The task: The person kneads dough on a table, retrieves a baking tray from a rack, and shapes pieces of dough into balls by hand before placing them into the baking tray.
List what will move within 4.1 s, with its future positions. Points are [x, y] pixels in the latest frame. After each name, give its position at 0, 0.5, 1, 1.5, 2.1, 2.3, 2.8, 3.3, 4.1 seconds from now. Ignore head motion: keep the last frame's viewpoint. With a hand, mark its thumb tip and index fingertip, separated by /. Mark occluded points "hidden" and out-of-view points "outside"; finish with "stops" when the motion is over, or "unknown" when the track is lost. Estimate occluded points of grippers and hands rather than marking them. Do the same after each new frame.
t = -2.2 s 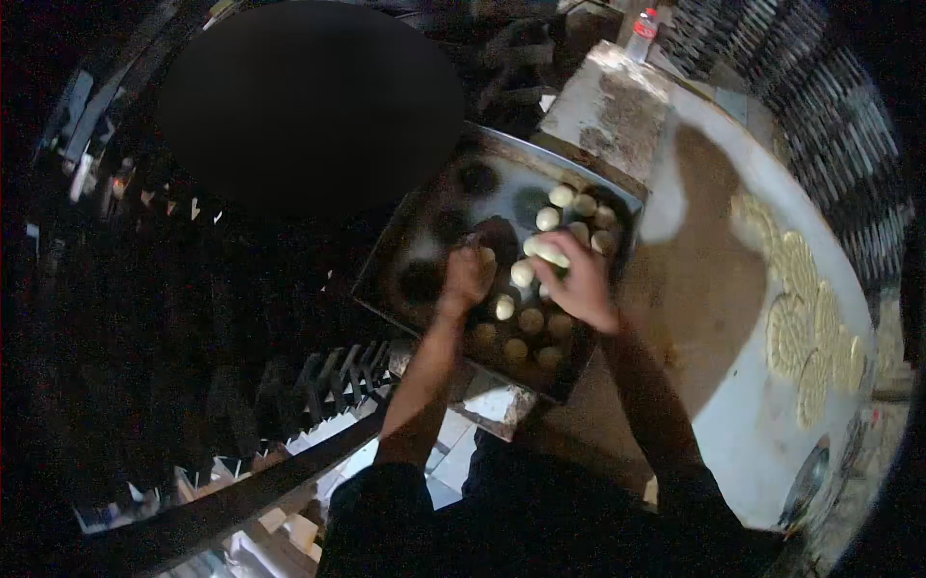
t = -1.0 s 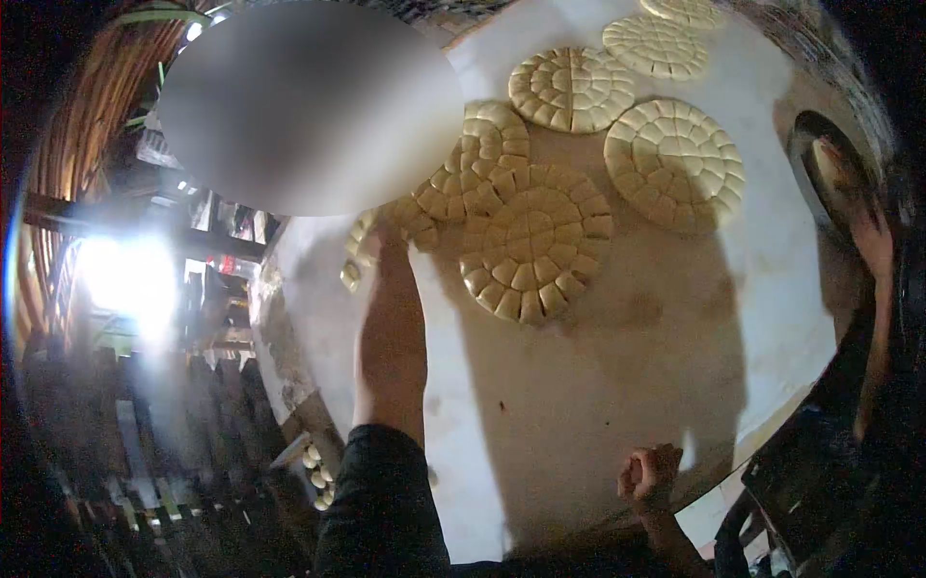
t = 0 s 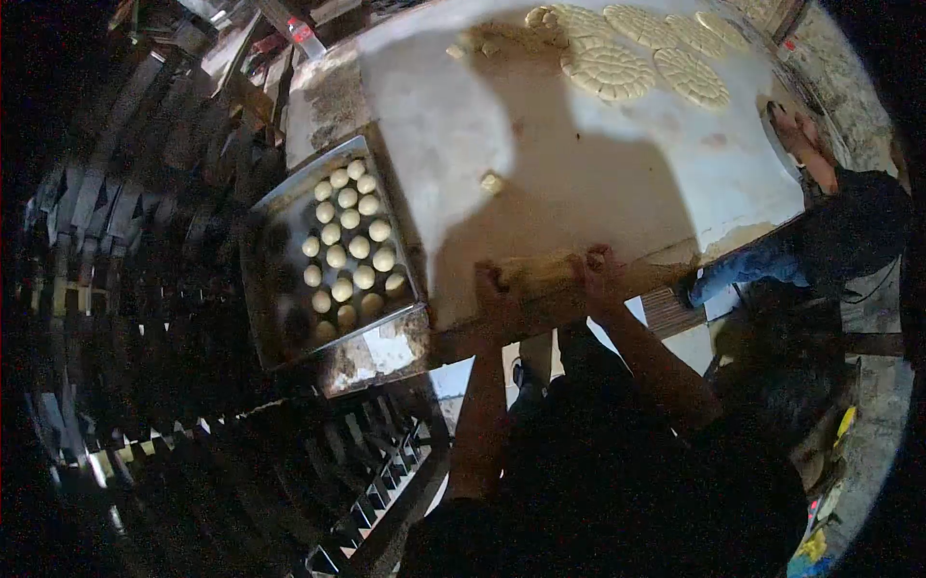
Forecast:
round dough ball: [503, 275] [478, 263] [517, 271] [482, 270] [332, 233] [294, 225] [304, 230] stops
round dough ball: [586, 264] [666, 233] [651, 229] [648, 187] [645, 191] [438, 163] [301, 205] stops
round dough ball: hidden hidden hidden hidden hidden hidden hidden [465, 67] [538, 170]
left hand: [520, 279]/[505, 265] [500, 261]/[487, 254] [535, 248]/[520, 228] [503, 262]/[500, 248] [391, 237]/[390, 228] [303, 219]/[301, 217] [322, 189]/[285, 181] [476, 62]/[470, 64] [572, 199]/[562, 201]
right hand: [572, 257]/[580, 252] [658, 221]/[665, 220] [641, 210]/[639, 210] [639, 166]/[642, 165] [626, 178]/[629, 183] [395, 166]/[402, 157] [385, 155]/[391, 144] [660, 194]/[666, 198] [638, 167]/[642, 173]

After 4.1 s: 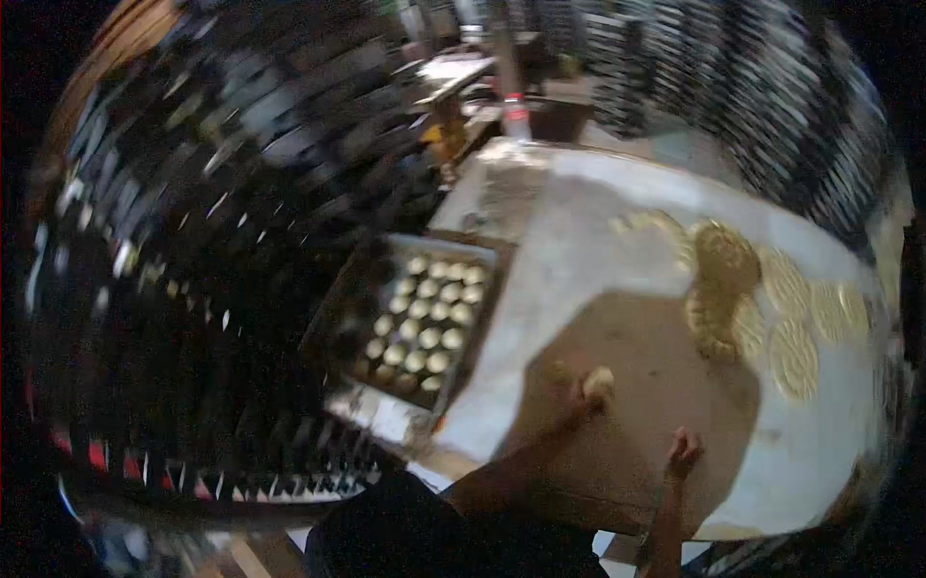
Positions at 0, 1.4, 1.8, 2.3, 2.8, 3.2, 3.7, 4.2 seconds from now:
round dough ball: [598, 384] [537, 469] [564, 464] [552, 452] [339, 351] [355, 337] stops
round dough ball: hidden [633, 486] [630, 473] [637, 452] [415, 352] [378, 355] [342, 357] [342, 357]
left hand: [602, 426]/[596, 420] [553, 488]/[552, 477] [574, 465]/[575, 456] [553, 462]/[555, 444] [351, 354]/[338, 338] [355, 355]/[338, 336] [647, 303]/[640, 289] [686, 254]/[674, 247]
right hand: [676, 432]/[678, 437] [625, 484]/[633, 477] [621, 458]/[629, 454] [621, 434]/[631, 433] [390, 353]/[399, 338] [388, 345]/[389, 333] [673, 458]/[673, 467] [701, 439]/[700, 448]

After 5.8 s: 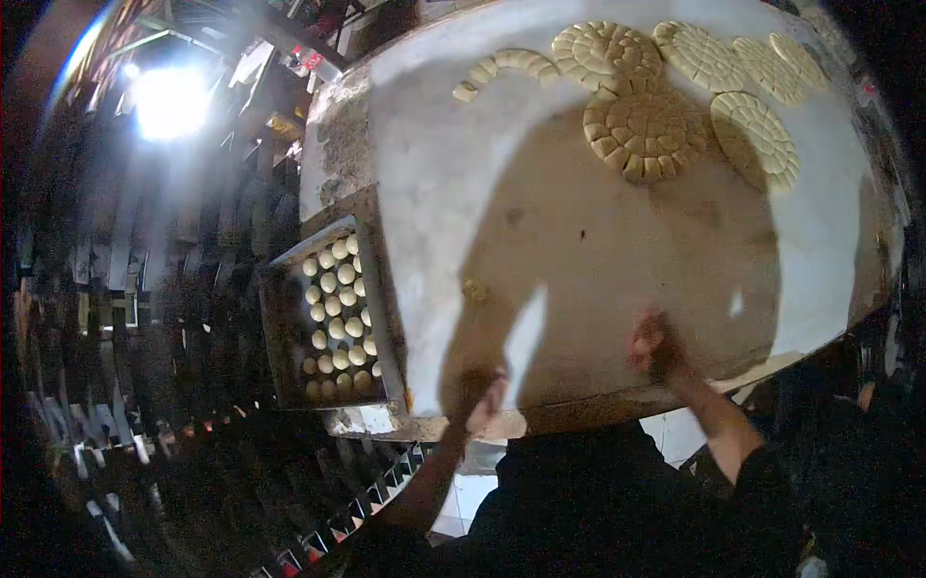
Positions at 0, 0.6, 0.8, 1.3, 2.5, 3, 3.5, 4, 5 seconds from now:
round dough ball: [486, 390] [451, 335] [515, 345] [402, 363] [543, 365] [409, 442] [468, 425] [451, 353] [456, 323]
round dough ball: [647, 342] [651, 257] [613, 266] [467, 291] [566, 366] [439, 425] [542, 365] [626, 332] [602, 267]
small dough scrap: [475, 290] [475, 290] [475, 290] [446, 302] [508, 273] stops
left hand: [473, 372]/[482, 366] [467, 321]/[464, 315] [523, 353]/[521, 344] [404, 361]/[402, 347] [555, 371]/[548, 355] [403, 445]/[413, 432] [476, 433]/[472, 413] [472, 348]/[464, 343] [470, 321]/[461, 309]
right hand: [633, 338]/[636, 329] [634, 237]/[642, 238] [592, 257]/[601, 255] [430, 307]/[437, 297] [537, 387]/[558, 381] [413, 452]/[424, 442] [510, 382]/[511, 369] [604, 337]/[610, 323] [573, 260]/[588, 258]

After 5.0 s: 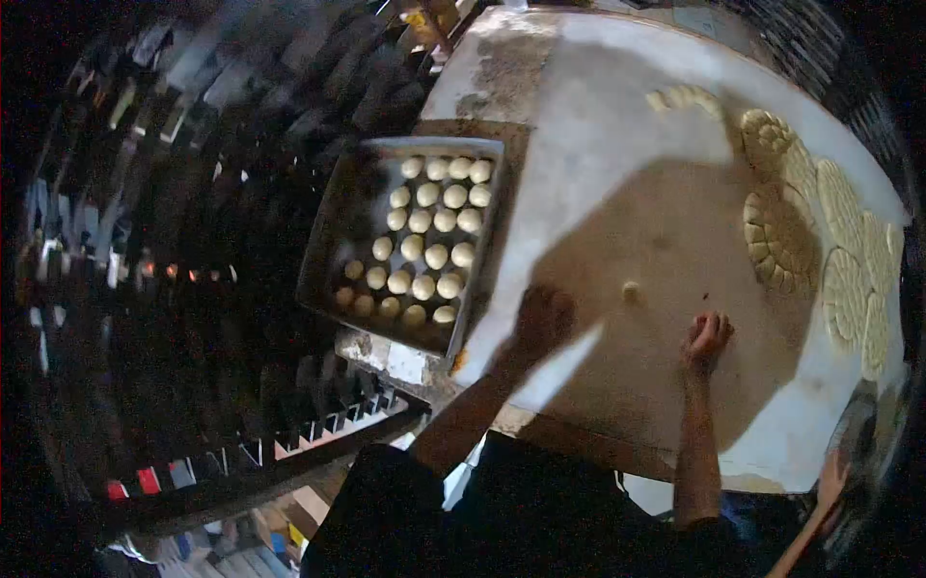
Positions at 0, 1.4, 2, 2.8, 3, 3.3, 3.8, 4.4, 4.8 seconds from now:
round dough ball: [548, 309] [362, 237] stops
round dough ball: [703, 334] [374, 216] stops
round dough ball: hidden hidden [654, 107] [545, 350] [517, 342] [550, 335] [553, 325] [584, 317] [443, 275]
round dough ball: hidden hidden hidden [586, 394] [672, 423] [712, 424] [719, 379] [714, 336] [705, 383]
left hand: [566, 316]/[563, 299] [602, 201]/[602, 174] [679, 107]/[670, 99] [550, 363]/[544, 342] [532, 361]/[528, 345] [591, 354]/[581, 336] [574, 336]/[575, 318] [600, 330]/[601, 318] [448, 297]/[455, 280]
right hand: [697, 317]/[705, 321] [645, 313]/[654, 316] [737, 379]/[736, 390] [585, 395]/[597, 381] [664, 414]/[672, 407] [701, 404]/[712, 406] [705, 368]/[710, 365] [712, 325]/[715, 334] [703, 362]/[702, 365]

